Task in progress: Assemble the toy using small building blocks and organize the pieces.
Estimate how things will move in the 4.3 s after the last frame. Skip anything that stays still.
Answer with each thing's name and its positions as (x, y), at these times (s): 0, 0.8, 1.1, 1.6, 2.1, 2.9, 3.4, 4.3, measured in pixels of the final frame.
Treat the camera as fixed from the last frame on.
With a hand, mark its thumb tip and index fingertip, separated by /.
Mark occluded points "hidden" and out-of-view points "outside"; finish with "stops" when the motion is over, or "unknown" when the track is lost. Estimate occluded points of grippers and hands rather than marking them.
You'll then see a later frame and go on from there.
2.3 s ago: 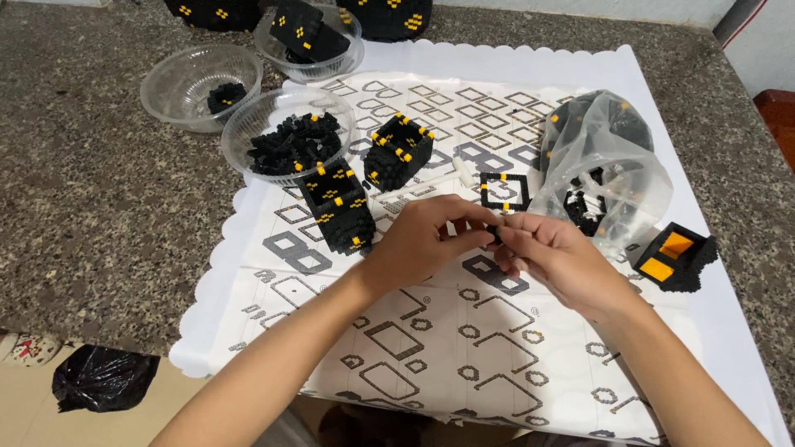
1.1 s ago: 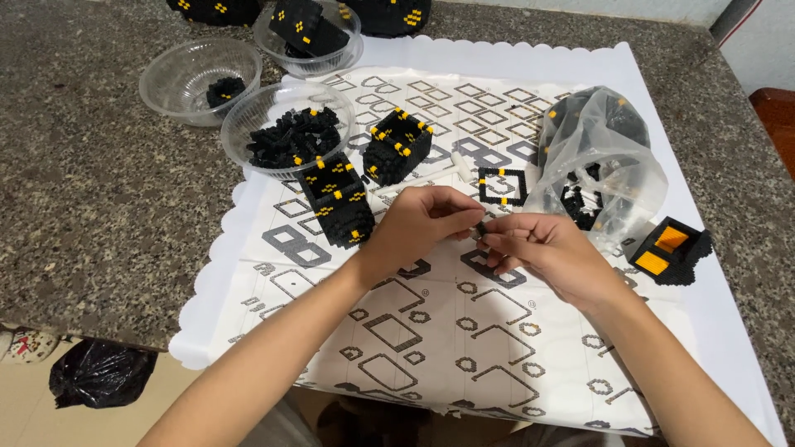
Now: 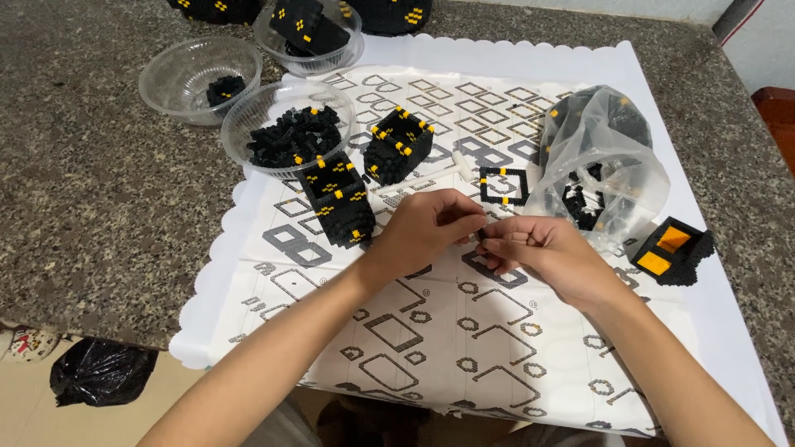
small white plastic hammer: (461, 168) (461, 169) (456, 181) (480, 199) (492, 214) (494, 216) (490, 234) (495, 214)
black and yellow square block frame: hidden (448, 218) (453, 216) (469, 204) stops
left hand: (479, 221)/(482, 215) (442, 196)/(444, 177) (437, 192)/(439, 181) (463, 204)/(472, 203) (473, 218)/(484, 209) (476, 221)/(486, 204) (476, 236)/(487, 227) (476, 220)/(480, 203)
right hand: (495, 246)/(481, 240) (495, 239)/(488, 232) (496, 241)/(489, 230) (506, 229)/(497, 212) (502, 240)/(497, 221) stops

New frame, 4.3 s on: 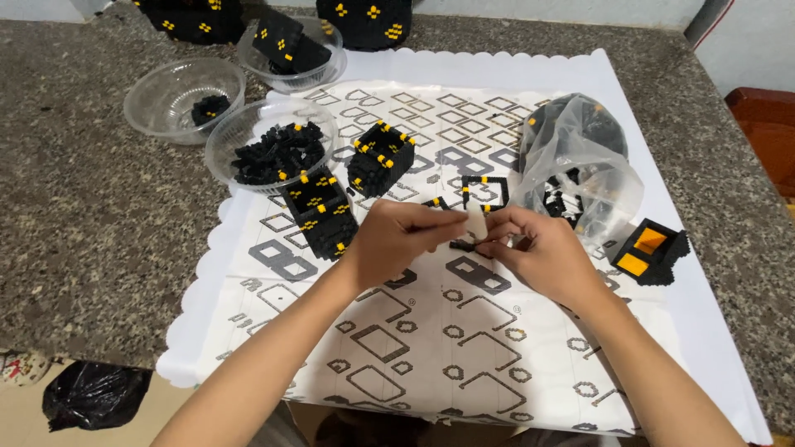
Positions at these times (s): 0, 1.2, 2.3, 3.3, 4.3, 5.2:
black block strip: (463, 246) (462, 246) (467, 228) stops
small white plastic hammer: (475, 223) (468, 227) (446, 205) hidden hidden hidden
left hand: (457, 230)/(461, 212) (456, 230)/(461, 216) (433, 215)/(441, 197) (469, 231)/(469, 210) stops
right hand: (485, 249)/(483, 229) (482, 248)/(480, 231) (485, 243)/(488, 224) (478, 254)/(484, 237) (562, 204)/(560, 183) (559, 208)/(549, 189)

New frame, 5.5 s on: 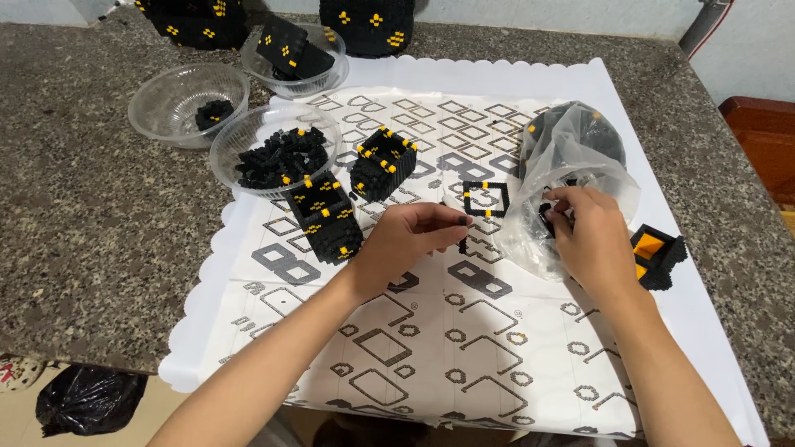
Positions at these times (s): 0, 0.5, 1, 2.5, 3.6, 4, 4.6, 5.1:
black block strip: (463, 238) (464, 239) (466, 255) (456, 219) (457, 230) stops
left hand: (465, 232)/(466, 218) (464, 237)/(467, 218) (466, 253)/(473, 233) (448, 219)/(453, 210) (453, 225)/(455, 215) stops
right hand: (555, 213)/(551, 196) (552, 211)/(552, 200) (545, 188)/(549, 186) (459, 238)/(457, 225) (461, 238)/(457, 232) stops

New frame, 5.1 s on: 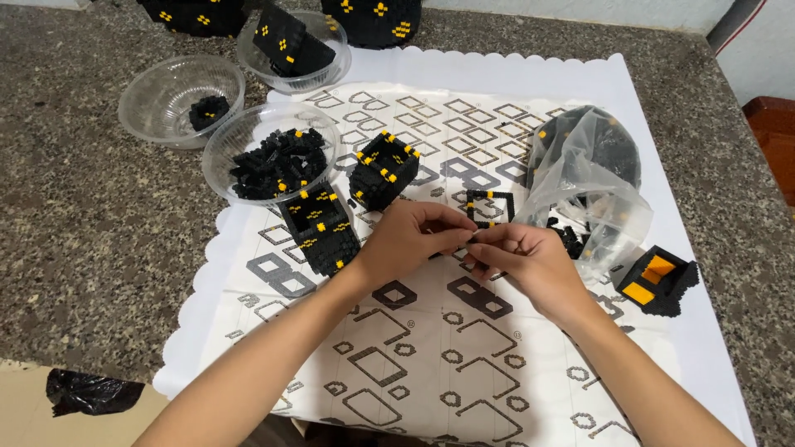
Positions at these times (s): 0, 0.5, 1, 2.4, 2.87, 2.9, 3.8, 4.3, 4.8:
black block strip: (472, 240) (472, 241) (472, 243) (463, 259) (466, 260) (466, 260) (470, 262) (467, 260) (478, 249)
small white plastic hammer: hidden hidden hidden (456, 208) (464, 219) (464, 221) (470, 246) (472, 235) (470, 219)
left hand: (469, 235)/(471, 223) (470, 238)/(473, 228) (471, 240)/(474, 230) (444, 211)/(443, 216) (452, 220)/(453, 228) (455, 223)/(455, 232) (466, 251)/(461, 250) (464, 236)/(462, 239) (462, 222)/(465, 220)
right hand: (472, 250)/(468, 242) (472, 253)/(471, 244) (473, 256)/(472, 248) (476, 268)/(471, 258) (481, 260)/(476, 250) (481, 259)/(479, 248) (481, 260)/(480, 252) (481, 260)/(480, 252) (486, 259)/(479, 239)

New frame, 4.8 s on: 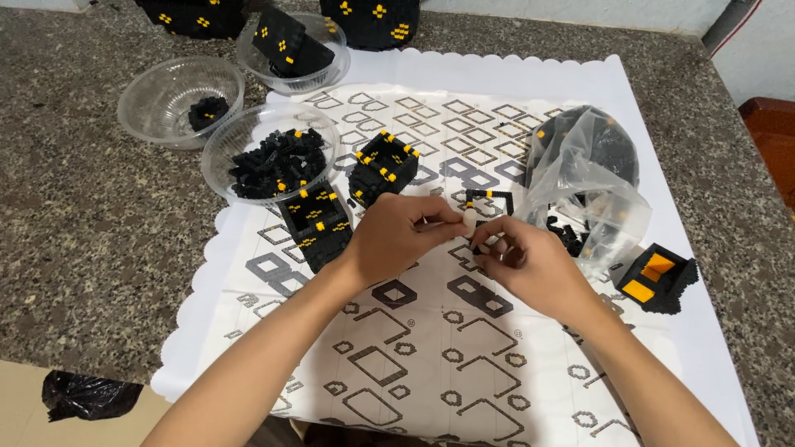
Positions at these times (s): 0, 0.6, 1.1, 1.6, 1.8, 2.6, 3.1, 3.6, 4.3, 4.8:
black block strip: (477, 252) (480, 253) (467, 256) (467, 256) (466, 256) (470, 254) (468, 248) (461, 242) (462, 239) (458, 232)
small white plastic hammer: (468, 222) (467, 220) (468, 224) (473, 227) (478, 232) (445, 205) hidden hidden hidden hidden
clear plastic bag of black blocks: (585, 196) (585, 196) (585, 196) (585, 196) (585, 196) (585, 196) (585, 196) (572, 209) (570, 201) (593, 201)
left hand: (460, 225)/(463, 223) (459, 226)/(461, 223) (462, 228)/(462, 225) (466, 228)/(466, 227) (472, 235)/(470, 236) (430, 209)/(439, 205) (472, 244)/(475, 229) (467, 234)/(473, 221) (470, 230)/(474, 216) (462, 224)/(468, 212)
right hand: (484, 262)/(478, 242) (479, 260)/(482, 229) (477, 274)/(474, 245) (466, 274)/(476, 225) (471, 275)/(479, 230) (465, 279)/(465, 230) (483, 252)/(485, 215) (582, 174)/(585, 188) (592, 236)/(562, 188) (565, 210)/(568, 177)

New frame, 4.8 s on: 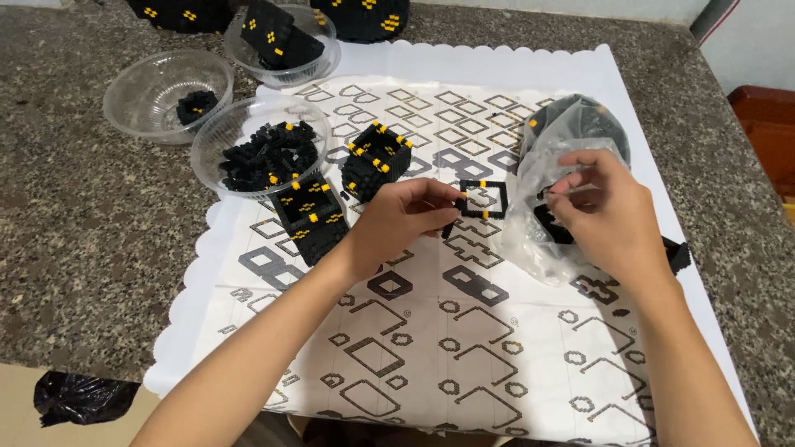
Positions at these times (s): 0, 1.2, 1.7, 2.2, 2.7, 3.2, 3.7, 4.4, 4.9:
black block strip: (451, 223) (289, 137) hidden hidden hidden (459, 210) (469, 216) (474, 217) (474, 220)
small black block: (547, 194) (537, 183) (523, 194) (521, 197) (504, 205) (491, 217) (484, 217) stops
left hand: (455, 215)/(461, 204) (273, 135)/(267, 114) (324, 134)/(331, 126) (359, 141)/(376, 133) (401, 160)/(421, 147) (459, 211)/(461, 196) (458, 218)/(467, 202) (466, 223)/(470, 205) (467, 221)/(471, 205)
right hand: (557, 200)/(559, 166) (534, 188)/(540, 167) (517, 200)/(522, 177) (520, 213)/(516, 177) (498, 223)/(498, 189) (492, 233)/(497, 198) (495, 232)/(496, 202) (491, 235)/(490, 201) (488, 239)/(487, 202)

